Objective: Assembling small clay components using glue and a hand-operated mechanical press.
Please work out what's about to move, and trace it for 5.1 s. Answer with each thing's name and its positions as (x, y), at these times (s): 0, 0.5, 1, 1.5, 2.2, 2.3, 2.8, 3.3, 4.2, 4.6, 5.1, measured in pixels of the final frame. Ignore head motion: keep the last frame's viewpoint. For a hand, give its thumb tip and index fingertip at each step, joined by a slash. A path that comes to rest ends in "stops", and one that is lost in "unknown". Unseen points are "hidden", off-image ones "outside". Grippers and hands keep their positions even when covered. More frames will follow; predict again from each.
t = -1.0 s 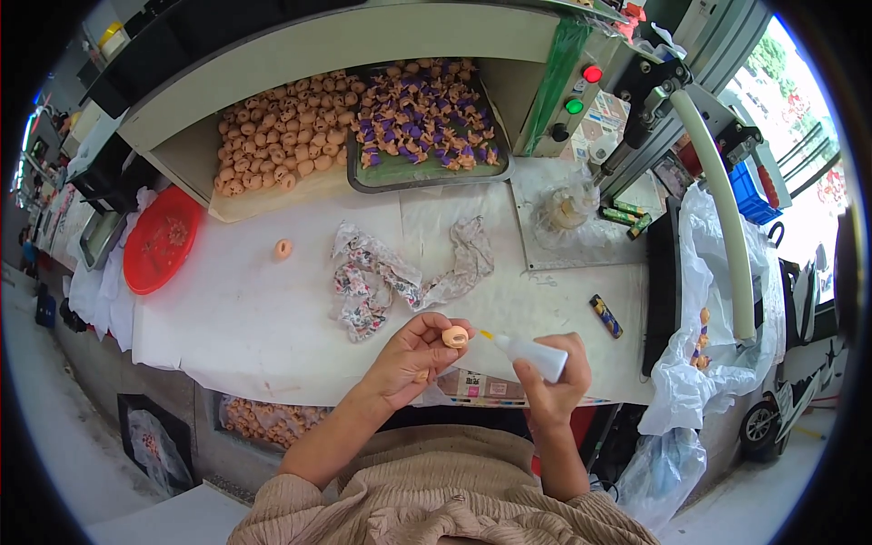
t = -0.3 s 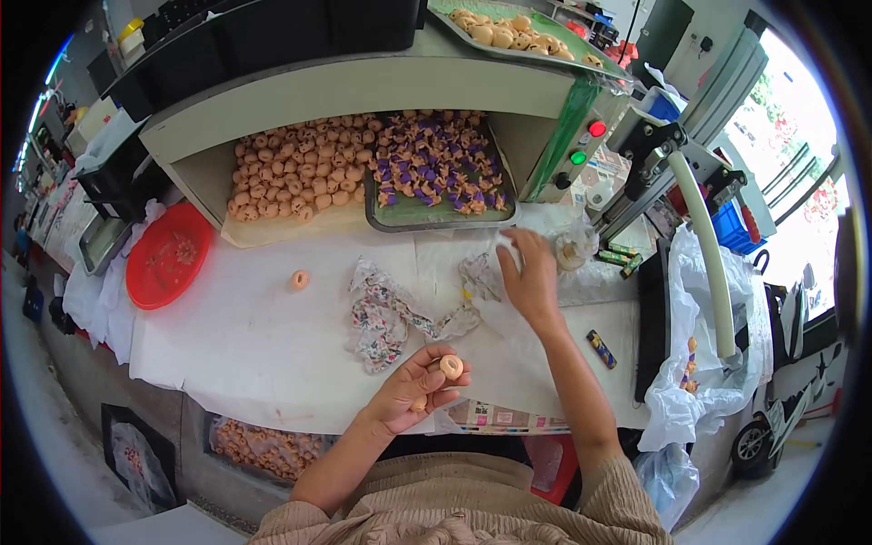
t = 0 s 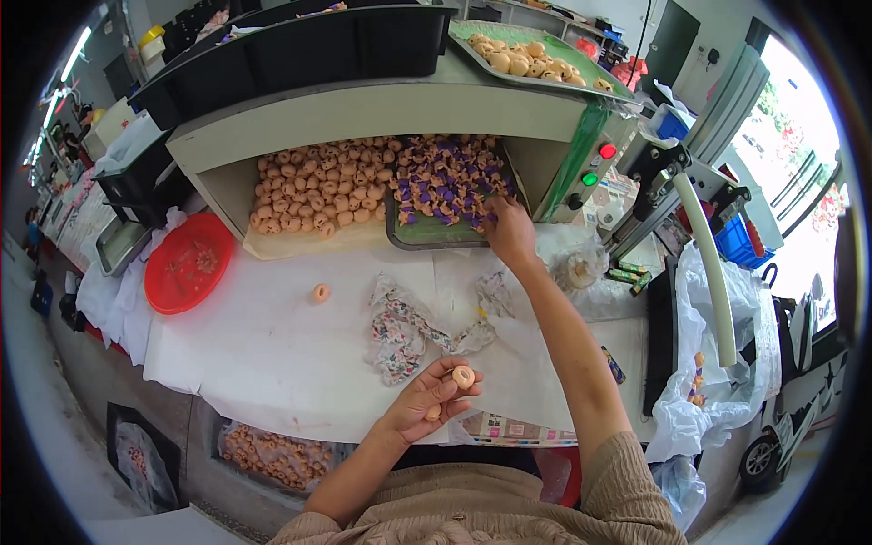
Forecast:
peach doll head: (463, 376) (468, 378) (501, 402) (523, 403) (524, 422) (526, 424) (554, 437) (663, 372) (649, 286) hidden hidden
peach doll head: (432, 413) (440, 413) hidden hidden hidden hidden (514, 476) (627, 404) hidden hidden (558, 320)
purple and peach doll body: (488, 215) (483, 365) (513, 399) (534, 394) (535, 411) (535, 413) (564, 422) (665, 354) hidden hidden hidden
assembled purple and peach figurine: hidden hidden hidden hidden (649, 304) (639, 302) (770, 408) hidden hidden hidden hidden
long cream press lever: (710, 259) (710, 259) (710, 259) (710, 259) (710, 259) (710, 259) (710, 259) (710, 259) (710, 259) (754, 242) (703, 260)
left hand: (450, 384)/(463, 362) (460, 386)/(468, 365) (498, 408)/(501, 389) (522, 409)/(521, 392) (521, 429)/(522, 411) (520, 432)/(521, 415) (545, 440)/(557, 424) (665, 367)/(660, 361) (649, 289)/(646, 271) (627, 271)/(620, 262) (558, 315)/(563, 300)
right hand: (489, 217)/(492, 204) (487, 365)/(487, 354) (519, 397)/(521, 388) (672, 329)/(668, 321) (710, 282)/(714, 270) (635, 303)/(640, 291) (755, 398)/(763, 391) (761, 410)/(768, 398) (774, 218)/(786, 200) unknown

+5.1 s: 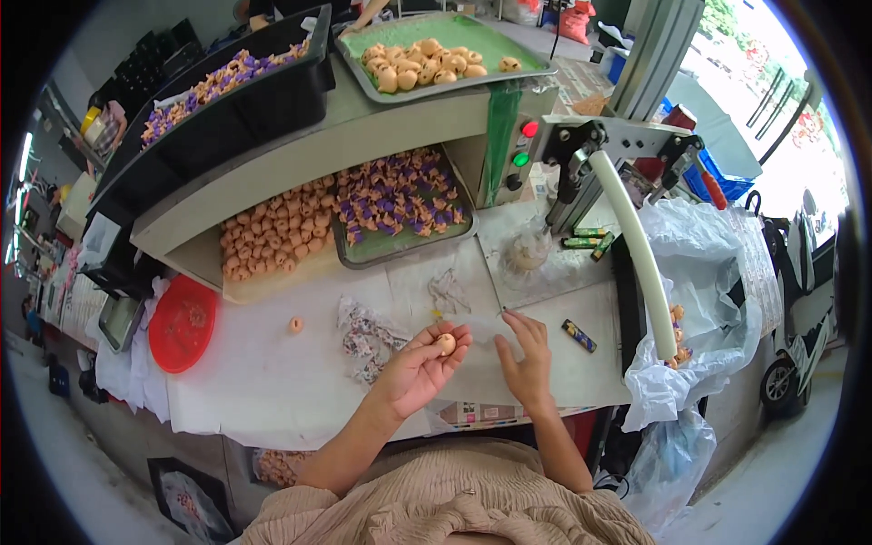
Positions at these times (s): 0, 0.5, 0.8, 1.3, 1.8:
white glue bottle with yellow nozzle: (486, 335) (499, 340) (519, 369) (501, 382) (499, 384)
peach doll head: (444, 345) (413, 356) (425, 361) (429, 359) (436, 360)
left hand: (441, 342)/(449, 324) (409, 358)/(417, 340) (426, 366)/(431, 348) (434, 366)/(434, 348) (439, 366)/(440, 350)
right hand: (502, 341)/(511, 313) (464, 345)/(476, 326) (467, 361)/(484, 345) (464, 367)/(478, 355) (470, 367)/(483, 357)

